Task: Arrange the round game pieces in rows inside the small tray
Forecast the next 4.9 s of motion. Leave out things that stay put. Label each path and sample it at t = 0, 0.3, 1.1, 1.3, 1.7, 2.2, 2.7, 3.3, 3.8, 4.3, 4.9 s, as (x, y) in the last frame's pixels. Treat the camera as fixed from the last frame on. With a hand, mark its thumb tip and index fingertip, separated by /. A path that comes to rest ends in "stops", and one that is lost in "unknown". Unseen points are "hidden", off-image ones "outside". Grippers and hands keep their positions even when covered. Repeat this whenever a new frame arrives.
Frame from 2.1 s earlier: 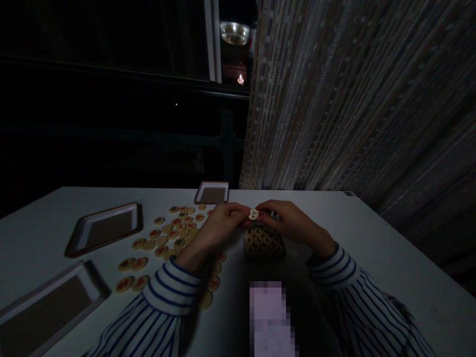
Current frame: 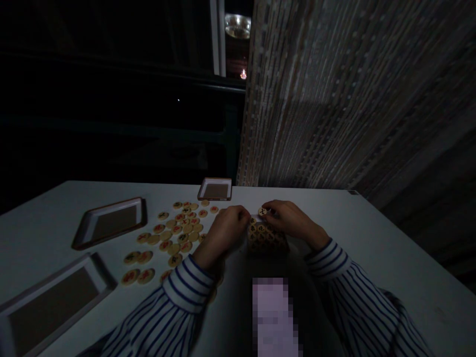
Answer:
round wooden game piece with dark character: (263, 211) (263, 214) (264, 219) (263, 220) stops
left hand: (248, 215)/(250, 220) (247, 219)/(249, 225) (245, 222)/(246, 227) stops
right hand: (264, 216)/(261, 210) (265, 218)/(262, 212) (265, 222)/(262, 218) (265, 222)/(263, 218) (264, 222)/(263, 219) (263, 221)/(263, 221) (263, 222)/(263, 223) (263, 222)/(266, 225) (265, 223)/(266, 226) (265, 224)/(266, 226) (267, 219)/(267, 222)

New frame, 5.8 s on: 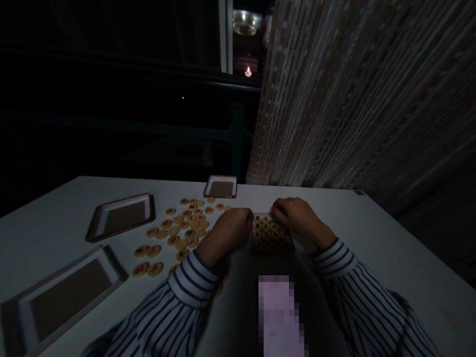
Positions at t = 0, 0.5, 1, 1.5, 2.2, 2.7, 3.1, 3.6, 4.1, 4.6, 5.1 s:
round wooden game piece with dark character: (193, 206) (193, 206) (193, 206) (193, 206) (191, 208) (192, 208) (190, 206) (191, 197) (194, 194) (206, 202) (218, 210)
left hand: (249, 219)/(252, 223) (243, 214)/(246, 216) (187, 203)/(191, 204) (180, 207)/(187, 206) (185, 211)/(191, 208) (185, 212)/(190, 210) (181, 208)/(188, 202) (183, 197)/(189, 194) (194, 195)/(199, 192) (207, 200)/(208, 198) (219, 203)/(225, 203)
right hand: (275, 209)/(276, 211) (273, 210)/(273, 212) (264, 211)/(262, 211) (216, 206)/(216, 208) (190, 211)/(195, 209) (192, 212)/(196, 210) (190, 210)/(196, 206) (187, 202)/(193, 197) (197, 200)/(194, 195) (212, 207)/(204, 201) (224, 215)/(219, 209)

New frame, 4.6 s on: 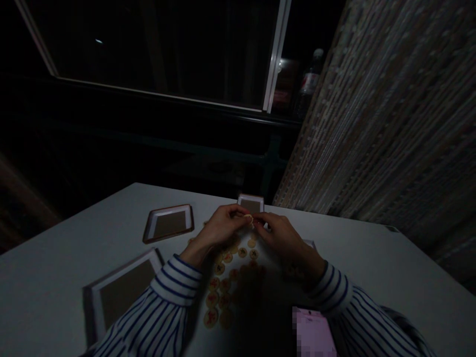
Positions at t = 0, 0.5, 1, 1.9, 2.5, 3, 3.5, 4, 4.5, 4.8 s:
round wooden game piece with dark character: (249, 219) (260, 228) (271, 231) (298, 228) (317, 223) (309, 222) (307, 224) (304, 226) (309, 229) (308, 233)
left hand: (253, 218)/(251, 216) (263, 222)/(266, 222) (272, 224)/(273, 217) (297, 227)/(297, 222) (315, 222)/(311, 217) (309, 221)/(304, 218) (304, 222)/(301, 220) (302, 224)/(299, 220) (294, 226)/(293, 220) (288, 228)/(287, 222)
right hand: (255, 224)/(247, 218) (266, 233)/(259, 227) (274, 239)/(270, 227) (300, 238)/(295, 227) (317, 232)/(312, 221) (311, 232)/(304, 220) (307, 233)/(301, 221) (306, 234)/(300, 223) (309, 234)/(303, 227) (309, 237)/(305, 233)

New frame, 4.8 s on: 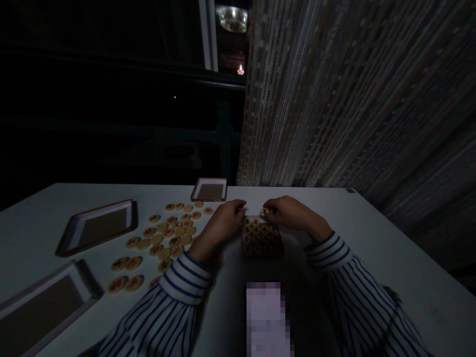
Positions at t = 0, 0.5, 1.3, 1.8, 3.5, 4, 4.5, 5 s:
round wooden game piece with dark character: (265, 211) (266, 217) (264, 220) stops
left hand: (243, 210)/(246, 203) (243, 218)/(247, 214) (245, 221)/(248, 221) (249, 241)/(251, 223) unknown
right hand: (266, 215)/(264, 211) (268, 221)/(268, 218) (267, 220)/(268, 220) (267, 221)/(268, 220) (270, 221)/(268, 222) (267, 221)/(269, 222) (267, 221)/(269, 223) (271, 213)/(273, 215)

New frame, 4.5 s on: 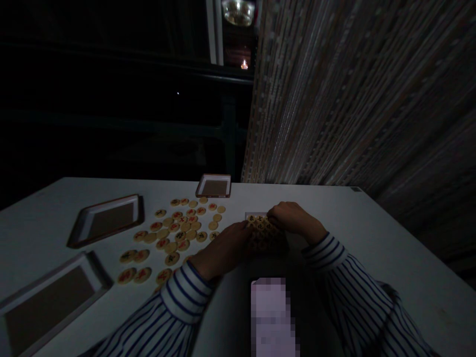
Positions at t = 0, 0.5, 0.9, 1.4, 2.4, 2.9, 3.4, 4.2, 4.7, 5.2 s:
round wooden game piece with dark character: (176, 202) (176, 202) (176, 202) (176, 202) (176, 202) (174, 206) (173, 204) (170, 219) (178, 228) (205, 233)
left hand: (254, 247)/(260, 235) (246, 241)/(252, 230) (229, 227)/(231, 230) (187, 242)/(194, 245) (157, 232)/(159, 221) (153, 232)/(159, 219) (150, 231)/(155, 216) (155, 226)/(161, 218) (165, 236)/(173, 221) (205, 243)/(203, 226)
right hand: (271, 217)/(273, 219) (276, 210)/(277, 212) (265, 206)/(263, 207) (236, 218)/(232, 219) (181, 206)/(182, 204) (169, 209)/(177, 207) (166, 207)/(174, 206) (163, 231)/(162, 220) (181, 245)/(177, 226) (226, 245)/(221, 228)

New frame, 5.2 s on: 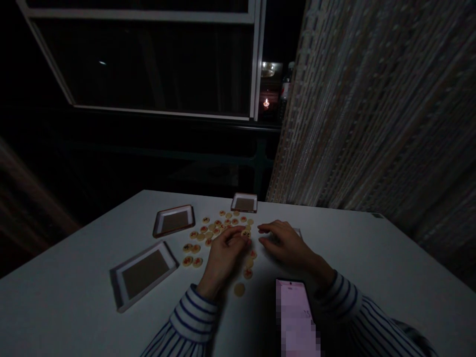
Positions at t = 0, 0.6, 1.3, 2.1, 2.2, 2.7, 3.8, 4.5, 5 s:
round wooden game piece with dark character: (245, 233) (267, 232) (276, 235) (281, 233) (286, 228) (298, 226) (298, 231) stops
left hand: (249, 236)/(245, 227) (273, 232)/(268, 228) (275, 235)/(277, 230) (276, 237)/(276, 232) (276, 240)/(276, 234) (279, 250)/(280, 242) stops
right hand: (262, 241)/(257, 230) (280, 238)/(275, 233) (280, 244)/(275, 234) (284, 239)/(280, 230) (288, 235)/(285, 226) (299, 229)/(297, 225) (299, 233)/(298, 229) stops

